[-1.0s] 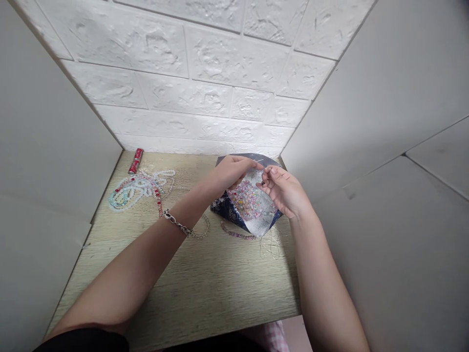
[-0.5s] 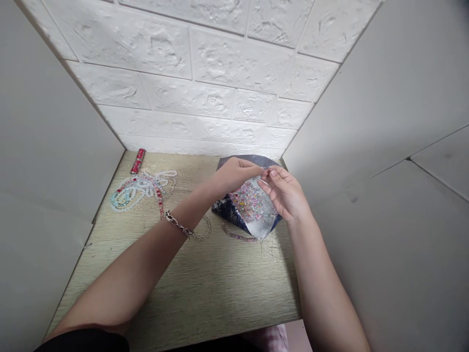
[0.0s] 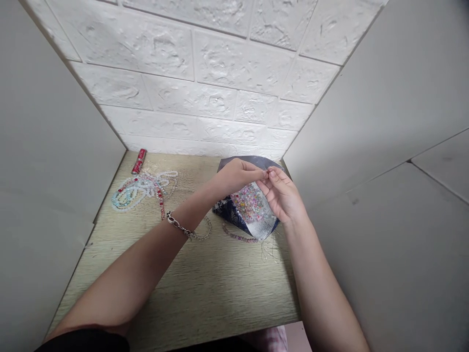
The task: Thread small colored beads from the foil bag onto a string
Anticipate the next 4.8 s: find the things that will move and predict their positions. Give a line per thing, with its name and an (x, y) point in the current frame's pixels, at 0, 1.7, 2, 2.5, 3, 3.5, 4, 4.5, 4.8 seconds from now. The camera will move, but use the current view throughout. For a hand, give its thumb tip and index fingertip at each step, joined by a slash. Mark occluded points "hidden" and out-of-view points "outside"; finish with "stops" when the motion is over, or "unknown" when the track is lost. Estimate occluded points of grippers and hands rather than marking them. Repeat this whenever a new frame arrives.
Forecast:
right hand: (270, 173)/(271, 170) (268, 172)/(264, 172) (266, 173)/(266, 172) (264, 174)/(262, 172) (269, 173)/(266, 176) (277, 169)/(267, 179) (271, 171)/(270, 167) (267, 174)/(266, 167) (266, 174)/(265, 168)

